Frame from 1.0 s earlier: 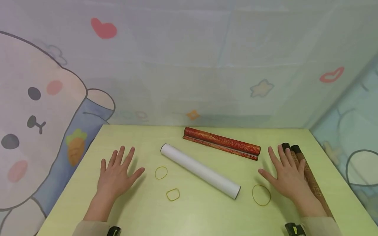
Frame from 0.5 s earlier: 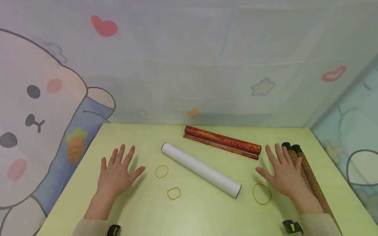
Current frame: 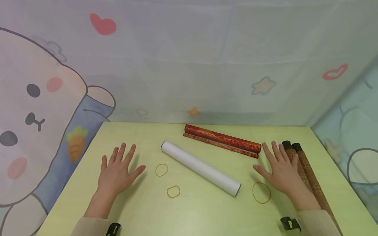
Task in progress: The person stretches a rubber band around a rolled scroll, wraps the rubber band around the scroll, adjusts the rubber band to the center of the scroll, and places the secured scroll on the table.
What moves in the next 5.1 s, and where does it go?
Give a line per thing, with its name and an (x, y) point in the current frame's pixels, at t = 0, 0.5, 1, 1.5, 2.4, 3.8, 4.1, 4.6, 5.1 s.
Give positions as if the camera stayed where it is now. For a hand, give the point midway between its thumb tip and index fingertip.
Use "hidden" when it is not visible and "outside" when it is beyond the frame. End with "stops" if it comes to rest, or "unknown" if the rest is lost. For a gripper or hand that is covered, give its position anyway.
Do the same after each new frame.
right hand: (253, 151) (251, 151) (248, 152) (245, 154) unknown

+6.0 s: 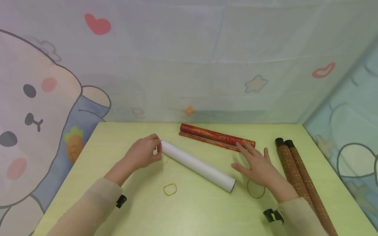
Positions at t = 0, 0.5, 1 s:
yellow rubber band: (162, 159) (174, 147) (187, 142)
left hand: (159, 151) (169, 140) (181, 135)
right hand: (231, 152) (223, 147) (211, 143)

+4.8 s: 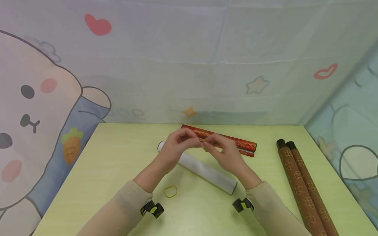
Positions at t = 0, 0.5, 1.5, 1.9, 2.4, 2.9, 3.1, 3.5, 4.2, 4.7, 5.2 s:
yellow rubber band: (201, 144) (200, 142) (196, 144) (196, 142) (195, 136) (186, 132) (184, 133) (168, 138) (173, 136) (169, 137) (169, 138)
left hand: (196, 140) (194, 136) (192, 127) (192, 124) (197, 128) (192, 126) (190, 129) (184, 130) (180, 133) (178, 135) (177, 137)
right hand: (201, 143) (199, 145) (196, 149) (195, 148) (193, 144) (197, 146) (198, 147) (196, 147) (196, 161) (196, 163) (197, 166)

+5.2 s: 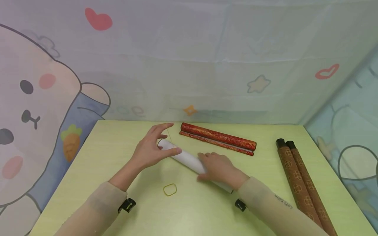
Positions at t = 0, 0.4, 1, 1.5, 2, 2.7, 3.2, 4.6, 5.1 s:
white rolled scroll with red edge: (196, 165) (196, 164) (197, 164) (199, 164) (199, 162) (201, 159) (202, 155) (205, 148) (203, 148)
right hand: (196, 164) (197, 165) (197, 161) (199, 163) (202, 161) (206, 158) (209, 153) (212, 147) (212, 148)

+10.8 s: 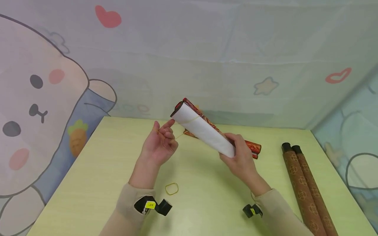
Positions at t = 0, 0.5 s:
white rolled scroll with red edge: (210, 135) (217, 139)
left hand: (164, 120) (173, 123)
right hand: (220, 142) (227, 143)

